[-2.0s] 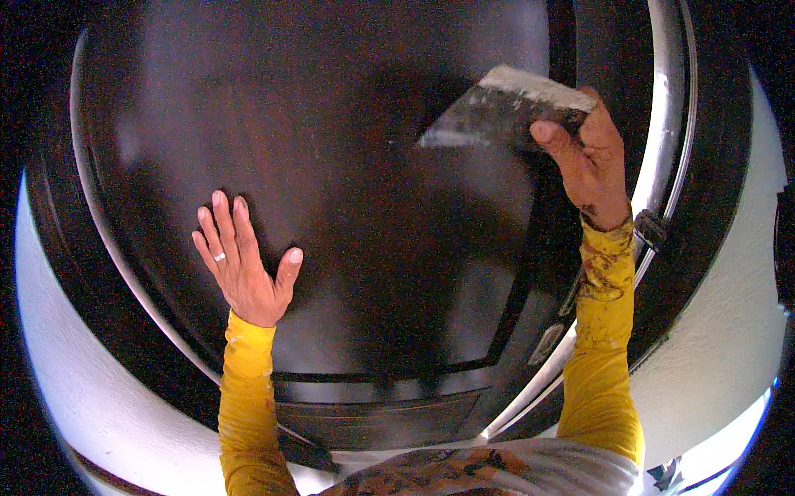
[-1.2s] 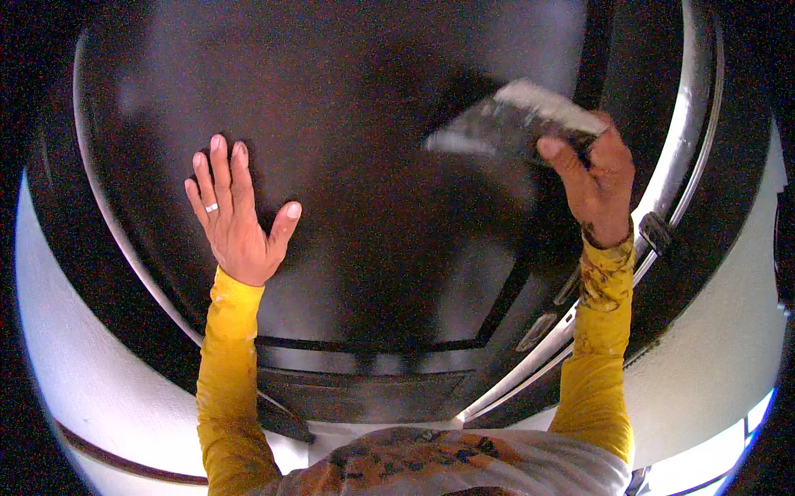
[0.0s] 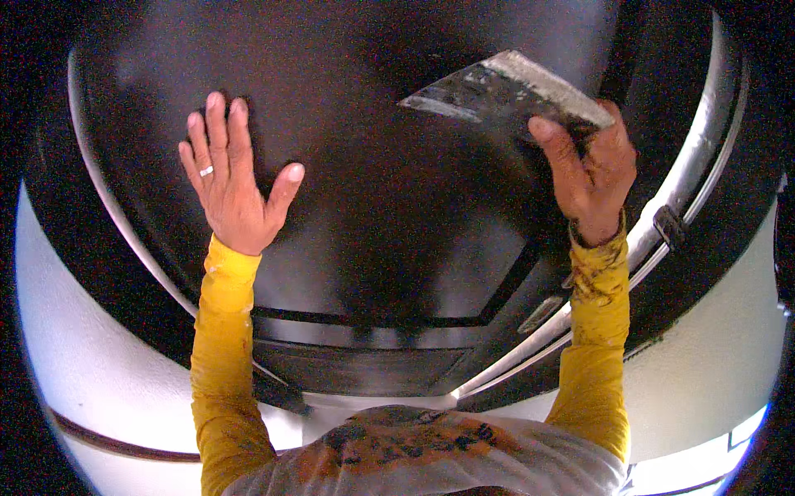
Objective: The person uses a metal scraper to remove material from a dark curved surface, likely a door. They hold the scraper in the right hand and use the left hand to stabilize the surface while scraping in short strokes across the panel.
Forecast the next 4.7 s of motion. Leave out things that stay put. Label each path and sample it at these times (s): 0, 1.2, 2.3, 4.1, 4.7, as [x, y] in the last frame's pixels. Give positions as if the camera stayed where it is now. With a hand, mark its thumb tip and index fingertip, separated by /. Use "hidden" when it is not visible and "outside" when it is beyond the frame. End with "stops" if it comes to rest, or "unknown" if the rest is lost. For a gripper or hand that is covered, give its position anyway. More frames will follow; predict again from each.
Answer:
metal scraper: [509, 95] [494, 93] [533, 72] [513, 82] [509, 82]
right hand: [533, 122]/[559, 101] [522, 120]/[551, 93] [563, 102]/[590, 74] [541, 113]/[589, 61] [546, 107]/[575, 63]

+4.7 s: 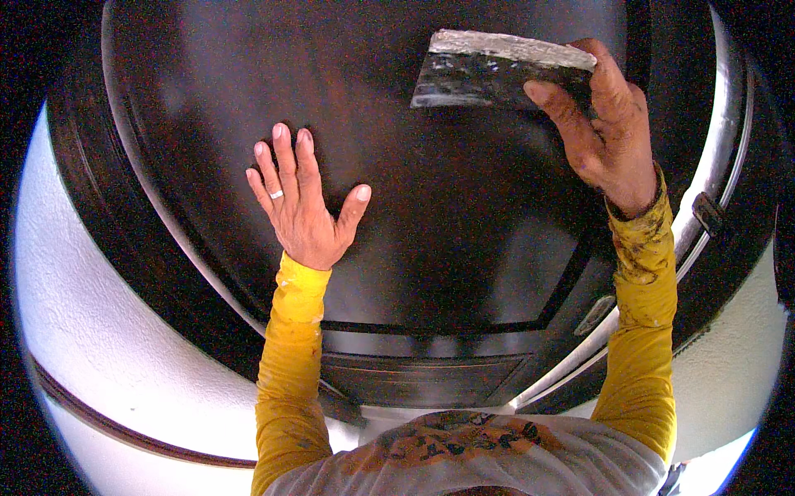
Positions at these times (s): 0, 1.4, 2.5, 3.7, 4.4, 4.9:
metal scraper: [499, 72] [500, 55] outside outside outside [552, 2]
right hand: [535, 88]/[548, 44] [535, 67]/[550, 34] [531, 14]/outside outside outside [574, 35]/[591, 27]

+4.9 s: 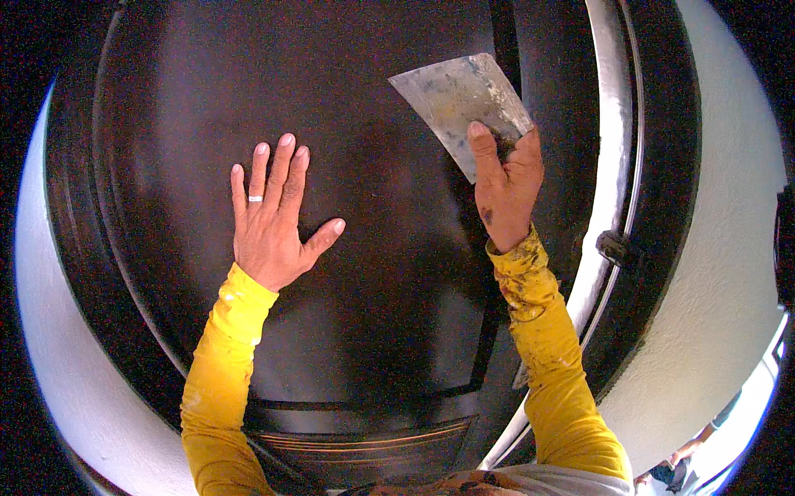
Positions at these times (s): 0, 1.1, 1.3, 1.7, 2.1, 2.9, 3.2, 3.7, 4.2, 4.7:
metal scraper: [465, 105] [460, 108] [466, 107] [461, 101] [446, 70] [494, 84] [478, 50] [505, 32] [483, 21] outside
right hand: [476, 127]/[493, 118] [474, 128]/[494, 115] [479, 128]/[498, 114] [479, 120]/[495, 109] [459, 94]/[477, 82] [491, 99]/[510, 99] [491, 62]/[515, 67] [501, 45]/[519, 53] [494, 36]/[518, 35] outside/[497, 2]

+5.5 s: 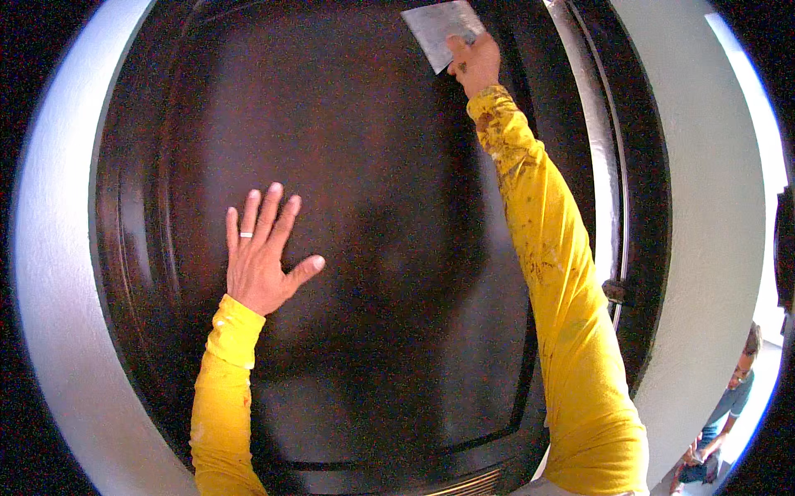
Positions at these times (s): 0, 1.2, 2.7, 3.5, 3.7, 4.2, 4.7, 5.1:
metal scraper: [443, 31] [460, 53] [503, 60] [415, 75] [478, 74] [517, 127] [481, 104] [464, 201]
left hand: [326, 262]/[300, 200] [326, 259]/[297, 201] [322, 264]/[294, 207] [323, 270]/[297, 216] [314, 270]/[290, 221] [334, 325]/[308, 274] [386, 398]/[353, 363] [362, 397]/[328, 360]
right hand: [448, 38]/[461, 39] [467, 60]/[475, 59] [496, 64]/[511, 64] [446, 78]/[453, 79] [475, 82]/[480, 87] [517, 137]/[517, 142] [479, 116]/[488, 117] [477, 224]/[484, 221]

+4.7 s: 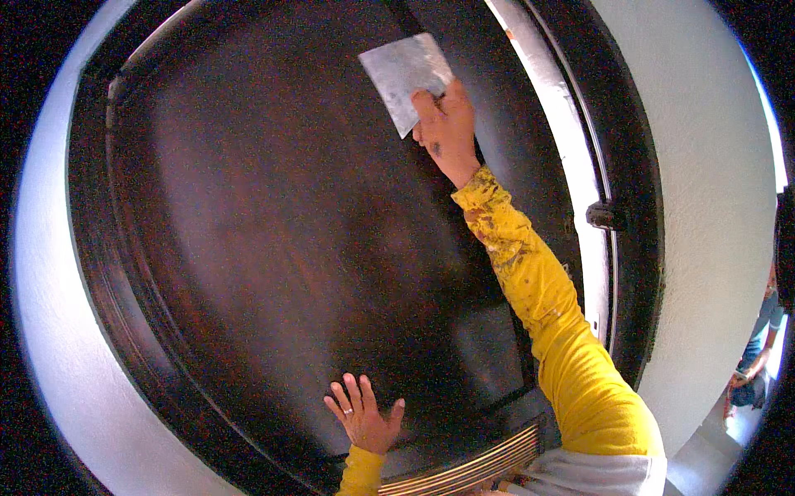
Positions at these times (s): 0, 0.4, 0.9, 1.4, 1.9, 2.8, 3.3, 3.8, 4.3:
metal scraper: [409, 78] [419, 188] [441, 234] [418, 253] [417, 253] [402, 257] [411, 198] [420, 161] [392, 191]
left hand: [401, 400]/[360, 375] [379, 404]/[336, 377] [373, 421]/[322, 393] [370, 430]/[318, 405] [371, 433]/[316, 408] [371, 435]/[316, 411] [373, 323]/[341, 269] unknown
right hand: [409, 93]/[421, 89] [439, 210]/[447, 202] [438, 265]/[444, 254] [421, 284]/[418, 283] [415, 290]/[421, 286] [401, 297]/[412, 278] [415, 228]/[424, 219] [416, 192]/[428, 183] [396, 221]/[412, 204]

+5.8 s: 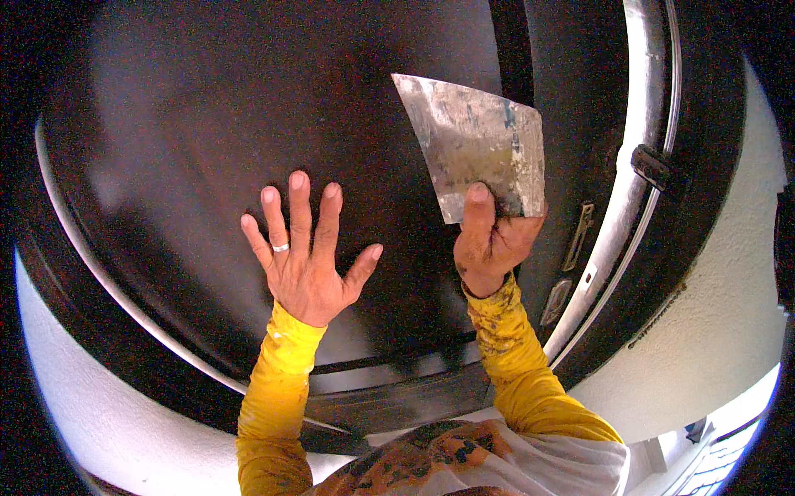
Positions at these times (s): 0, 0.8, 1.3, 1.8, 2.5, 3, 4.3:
metal scraper: [476, 145] [474, 150] [497, 150] [490, 166] [485, 182] [474, 185] [511, 162]
right hand: [472, 191]/[489, 170] [461, 195]/[476, 177] [486, 190]/[497, 170] [481, 210]/[489, 194] [476, 222]/[487, 206] [475, 220]/[487, 204] [508, 199]/[515, 187]

